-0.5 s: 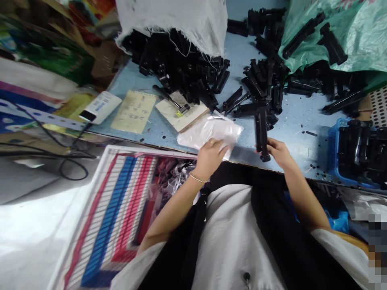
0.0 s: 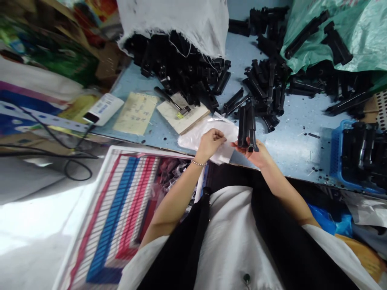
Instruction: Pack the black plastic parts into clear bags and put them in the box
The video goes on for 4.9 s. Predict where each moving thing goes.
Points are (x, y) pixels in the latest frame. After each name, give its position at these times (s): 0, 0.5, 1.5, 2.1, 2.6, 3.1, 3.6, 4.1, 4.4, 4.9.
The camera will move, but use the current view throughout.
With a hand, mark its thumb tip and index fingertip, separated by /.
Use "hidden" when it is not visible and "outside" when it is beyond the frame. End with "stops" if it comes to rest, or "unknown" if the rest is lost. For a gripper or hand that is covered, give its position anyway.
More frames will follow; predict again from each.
black plastic part: (247, 126) (238, 153) (257, 165) (195, 196) hidden hidden hidden hidden hidden hidden
black plastic part: hidden (271, 120) (271, 120) (271, 120) (285, 130) (285, 154) (291, 142) (328, 135) stops
black plastic part: hidden (253, 116) (253, 116) (253, 116) (253, 116) (253, 116) (253, 116) (281, 116) (306, 155) (293, 143)
clear plastic bag: (220, 139) (217, 140) (239, 146) (187, 184) hidden hidden hidden hidden hidden hidden
left hand: (223, 138)/(224, 139) (220, 143)/(229, 131) (237, 164)/(247, 154) (194, 200)/(204, 191) (208, 185)/(206, 188) (280, 159)/(274, 139) (283, 140)/(278, 130) (275, 124)/(272, 118) (292, 142)/(300, 157) (281, 133)/(281, 136)
right hand: (245, 138)/(241, 141) (243, 161)/(240, 163) (254, 168)/(249, 173) (264, 138)/(264, 128) (289, 137)/(285, 138) (286, 153)/(284, 150) (286, 161)/(283, 166) (314, 152)/(308, 154) (313, 144)/(304, 145) (281, 162)/(278, 164)

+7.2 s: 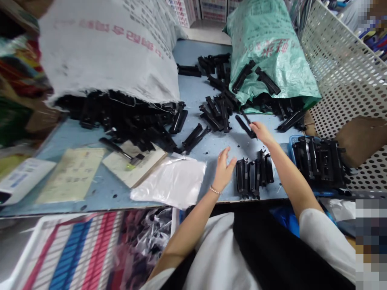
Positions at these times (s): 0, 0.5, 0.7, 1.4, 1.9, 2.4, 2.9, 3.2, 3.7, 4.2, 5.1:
black plastic part: (245, 125) (235, 170) (227, 166) (234, 179) (231, 178) (231, 178) (231, 178) (231, 178) (231, 178) (231, 178) (226, 183)
black plastic part: (224, 115) (224, 115) (224, 115) (225, 111) (217, 159) (213, 177) (203, 187) (207, 186) (189, 171) (191, 197) hidden
clear plastic bag: hidden hidden hidden hidden hidden hidden (165, 189) (171, 183) (173, 186) (170, 185) (149, 234)
left hand: (235, 157)/(230, 147) (237, 157)/(241, 166) (227, 151)/(233, 157) (232, 168)/(228, 160) (223, 153)/(218, 144) (213, 164)/(216, 161) unknown
right hand: (248, 126)/(247, 130) (235, 149)/(239, 151) (233, 158)/(234, 161) (223, 120)/(226, 119) (232, 165)/(228, 158) (221, 181)/(226, 180) (210, 207)/(212, 191) (215, 195)/(216, 192) (198, 174)/(195, 178) (209, 193)/(197, 206) (232, 169)/(221, 170)

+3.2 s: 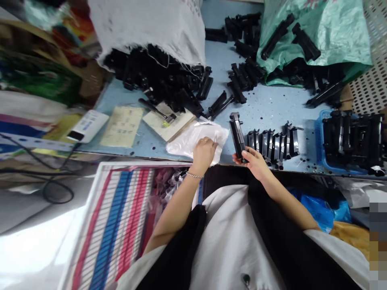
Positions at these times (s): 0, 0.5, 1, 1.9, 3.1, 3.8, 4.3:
black plastic part: (266, 146) (266, 146) (266, 146) (266, 146) (266, 146) (266, 146) (255, 149)
black plastic part: (253, 142) (253, 142) (253, 142) (248, 149) (228, 129) (201, 150) hidden
black plastic part: (238, 138) (222, 123) (220, 151) hidden hidden hidden hidden
clear plastic bag: (201, 140) (203, 142) (202, 139) (179, 182) hidden hidden hidden
left hand: (218, 144)/(216, 148) (210, 142)/(211, 142) (202, 148)/(212, 133) (192, 185)/(190, 189) (201, 144)/(209, 143) (212, 180)/(221, 164) unknown
right hand: (242, 151)/(240, 152) (228, 131)/(223, 137) (232, 155)/(222, 163) (256, 135)/(245, 136) (230, 143)/(227, 144) (220, 164)/(217, 164) (264, 137)/(255, 136)

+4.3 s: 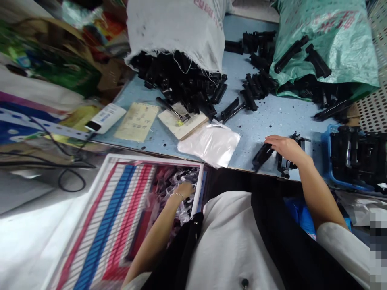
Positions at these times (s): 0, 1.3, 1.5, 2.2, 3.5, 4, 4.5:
black plastic part: (299, 143) (299, 143) (299, 143) (299, 143) (299, 143) (299, 143) (292, 149)
black plastic part: (284, 162) (284, 162) (284, 162) (280, 159) (240, 156) (196, 191) hidden
black plastic part: (263, 155) (233, 158) (230, 150) hidden hidden hidden hidden
clear plastic bag: (210, 144) (214, 143) (223, 144) hidden hidden hidden hidden
clear plastic bag: hidden hidden hidden (210, 144) (219, 144) (187, 178) (184, 179)
right hand: (272, 145)/(264, 143) (241, 166)/(236, 172) (232, 159)/(231, 164) (287, 146)/(277, 146) (242, 161)/(237, 168) (262, 159)/(257, 152) (293, 159)/(294, 156)

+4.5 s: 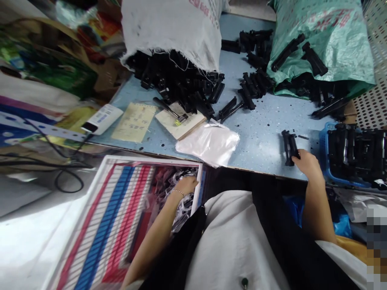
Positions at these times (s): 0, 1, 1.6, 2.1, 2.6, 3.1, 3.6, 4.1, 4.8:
black plastic part: (290, 147) (235, 131) (222, 145) hidden hidden hidden hidden hidden hidden
black plastic part: (230, 109) (230, 109) (230, 109) (230, 109) (230, 109) (242, 92) (266, 146) (271, 140) (274, 145)
clear plastic bag: (209, 143) (214, 143) (219, 141) (180, 193) hidden hidden hidden hidden hidden
left hand: (207, 171)/(205, 173) (211, 148)/(220, 144) (222, 167)/(235, 150) (195, 191)/(194, 187) unknown
right hand: (291, 157)/(292, 155) (237, 145)/(236, 146) (227, 157)/(226, 158) (237, 161)/(234, 157) (248, 156)/(245, 153) (254, 154)/(251, 152) (275, 133)/(272, 138) (279, 129)/(275, 139) (251, 102)/(255, 102)

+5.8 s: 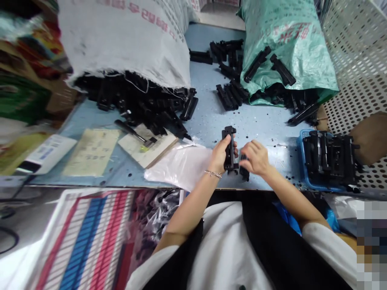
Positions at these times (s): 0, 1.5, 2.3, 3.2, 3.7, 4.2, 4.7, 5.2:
black plastic part: (229, 148) (248, 164) stops
black plastic part: (226, 97) (224, 149) (236, 166) (239, 166) stops
black plastic part: (240, 92) (240, 92) (234, 92) (231, 156) (267, 141) (364, 159) (362, 153) (362, 153)
black plastic part: (303, 114) (303, 114) (303, 114) (303, 114) (303, 114) (303, 114) (300, 115) (265, 127)
left hand: (233, 133)/(236, 138) (224, 136)/(226, 135) (232, 152)/(231, 142) (235, 146)/(228, 135) unknown
right hand: (236, 157)/(239, 155) (235, 146)/(235, 152) (238, 99)/(240, 98) (238, 135)/(238, 144) (268, 157)/(274, 136) (363, 164)/(365, 162) (305, 111)/(319, 104) (264, 139)/(274, 120)

